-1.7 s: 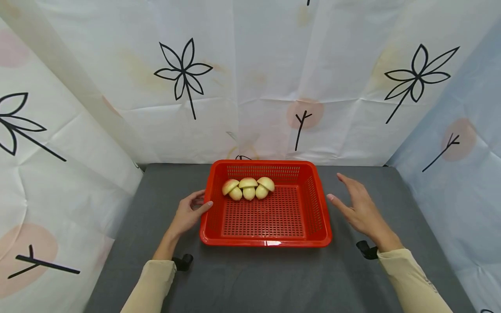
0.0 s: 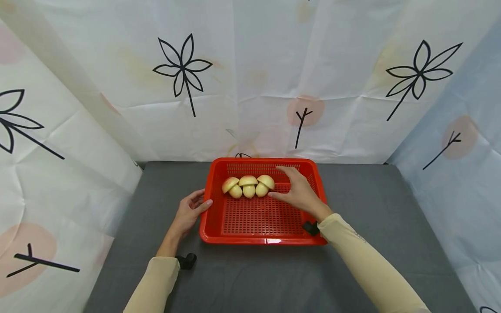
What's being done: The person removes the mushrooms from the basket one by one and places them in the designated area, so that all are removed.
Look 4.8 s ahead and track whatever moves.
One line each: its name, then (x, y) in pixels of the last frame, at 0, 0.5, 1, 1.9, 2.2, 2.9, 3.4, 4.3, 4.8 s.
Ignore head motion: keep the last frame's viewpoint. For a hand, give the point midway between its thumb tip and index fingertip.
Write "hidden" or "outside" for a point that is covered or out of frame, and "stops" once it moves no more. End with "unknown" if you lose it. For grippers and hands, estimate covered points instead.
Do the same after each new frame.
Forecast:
cream toy mushroom: (265, 184) (265, 184) (265, 184) (262, 184) (263, 185) (269, 179) (293, 170) (343, 180) (340, 190)
right hand: (271, 181) (262, 182) (259, 185) (258, 185) (258, 185) (264, 181) (289, 170) (342, 178) (339, 189)

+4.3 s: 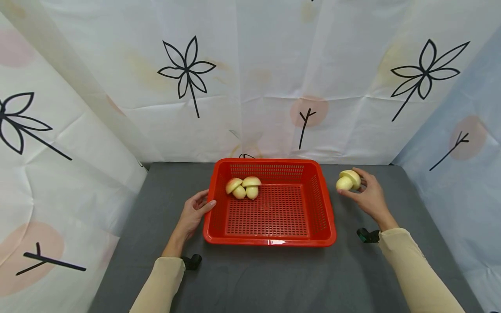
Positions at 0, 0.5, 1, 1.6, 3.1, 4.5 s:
cream toy mushroom: (348, 181) (345, 191) (345, 190) (345, 190) (339, 188) (339, 188)
right hand: (347, 179) (344, 190) (344, 190) (343, 189) (330, 166) (257, 179)

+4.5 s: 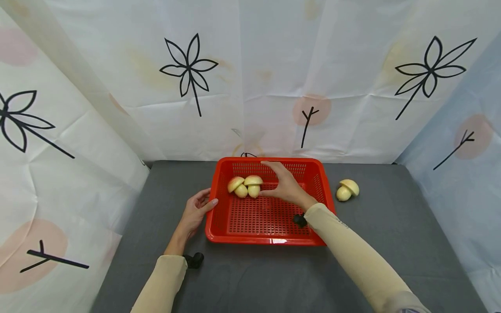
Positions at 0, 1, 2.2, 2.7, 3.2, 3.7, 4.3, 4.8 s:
cream toy mushroom: (254, 185) (253, 186) (253, 187) (255, 179) (263, 173) (280, 172) (317, 169) (351, 174)
right hand: (259, 178) (247, 186) (249, 188) (250, 179) (258, 174) (275, 174) (313, 171) (347, 175)

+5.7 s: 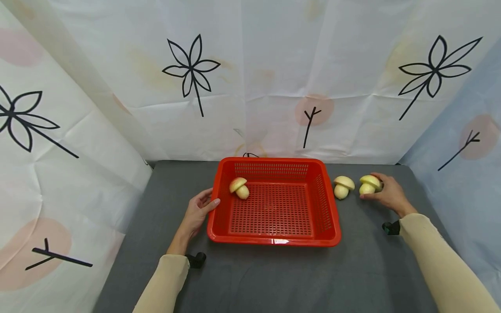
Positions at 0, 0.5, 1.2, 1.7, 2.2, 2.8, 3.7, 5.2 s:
right hand: (367, 186) (365, 188) (364, 188) (363, 188) (367, 185) (361, 177) (310, 174) (245, 188)

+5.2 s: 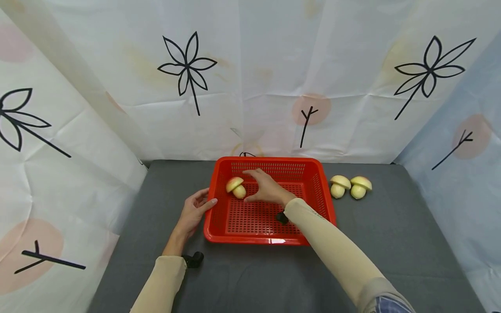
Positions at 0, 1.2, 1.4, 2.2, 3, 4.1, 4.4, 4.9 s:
cream toy mushroom with reddish cap: (236, 187) (236, 189) (236, 189) (235, 190) (241, 182) (300, 178) (314, 181) (341, 183)
right hand: (242, 187) (232, 191) (233, 191) (231, 191) (238, 184) (298, 180) (313, 182) (341, 185)

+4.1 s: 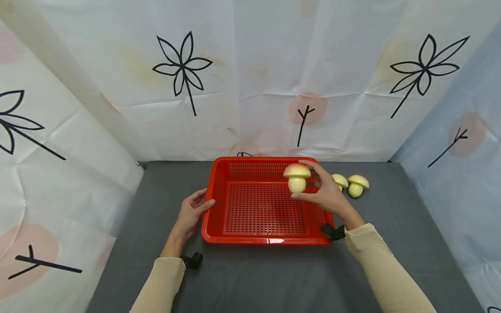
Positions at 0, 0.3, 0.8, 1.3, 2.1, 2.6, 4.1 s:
cream toy mushroom with reddish cap: (297, 177) (311, 180) (338, 182) (370, 184) (386, 190) (382, 188) (381, 187)
right hand: (295, 179) (310, 182) (338, 184) (370, 186) (387, 190) (384, 189) (383, 187)

